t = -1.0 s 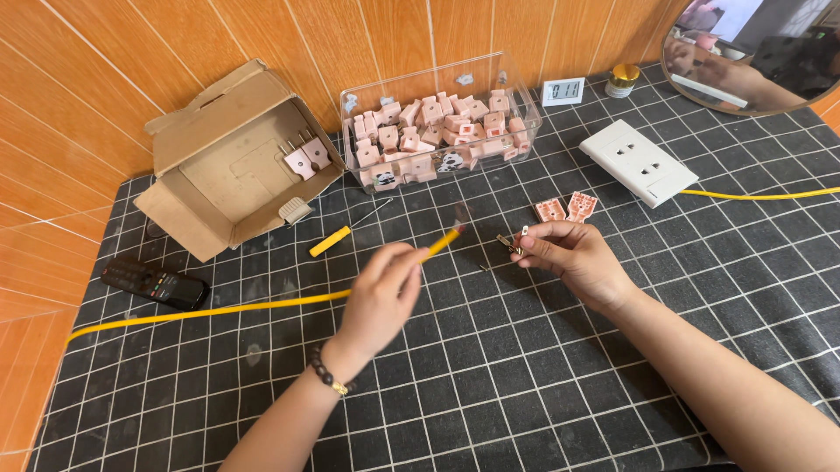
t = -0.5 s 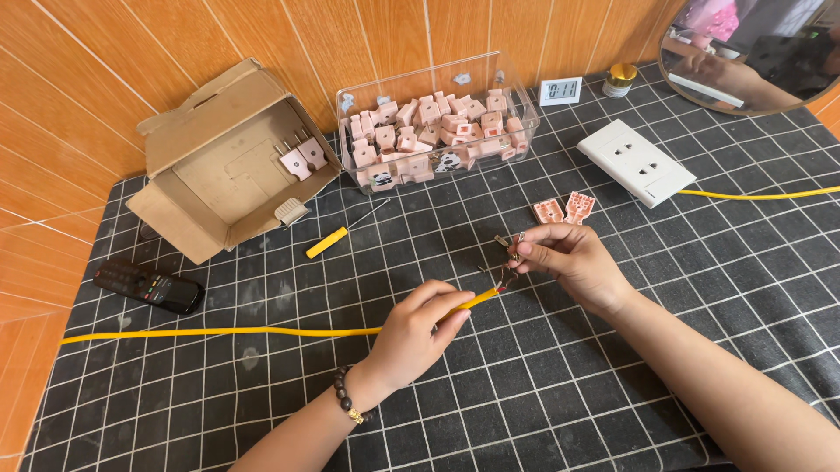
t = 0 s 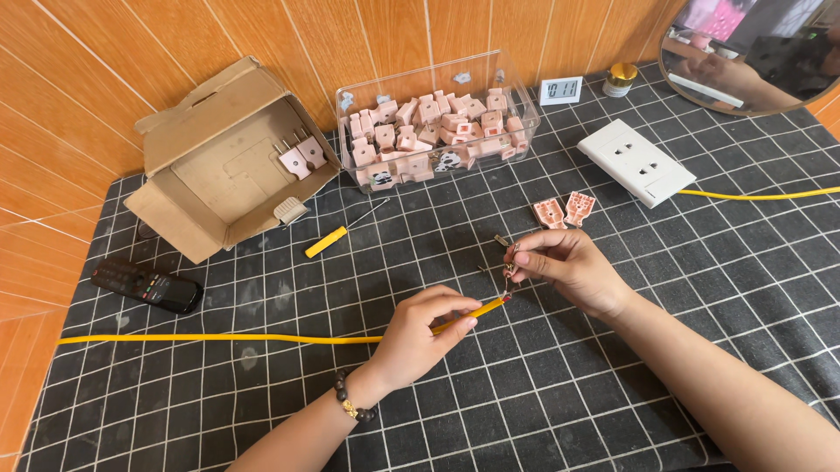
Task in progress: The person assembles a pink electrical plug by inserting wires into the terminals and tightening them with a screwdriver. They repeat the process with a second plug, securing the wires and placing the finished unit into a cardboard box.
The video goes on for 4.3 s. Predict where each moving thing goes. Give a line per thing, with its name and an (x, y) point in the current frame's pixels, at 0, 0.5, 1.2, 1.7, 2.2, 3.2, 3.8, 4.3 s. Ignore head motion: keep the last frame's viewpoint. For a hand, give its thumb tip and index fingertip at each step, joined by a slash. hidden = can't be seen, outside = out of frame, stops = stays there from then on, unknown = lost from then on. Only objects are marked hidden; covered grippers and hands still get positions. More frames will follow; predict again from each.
yellow-handled screwdriver: (340, 233) (340, 233) (340, 233) (340, 233) (340, 233) (426, 282) (437, 288) (438, 289)
left hand: (474, 321)/(482, 306) (472, 319)/(483, 306) (469, 312)/(476, 298) (469, 314)/(481, 303) (471, 310)/(476, 307) (428, 287)/(426, 274) (438, 296)/(444, 286) (439, 297)/(452, 291)

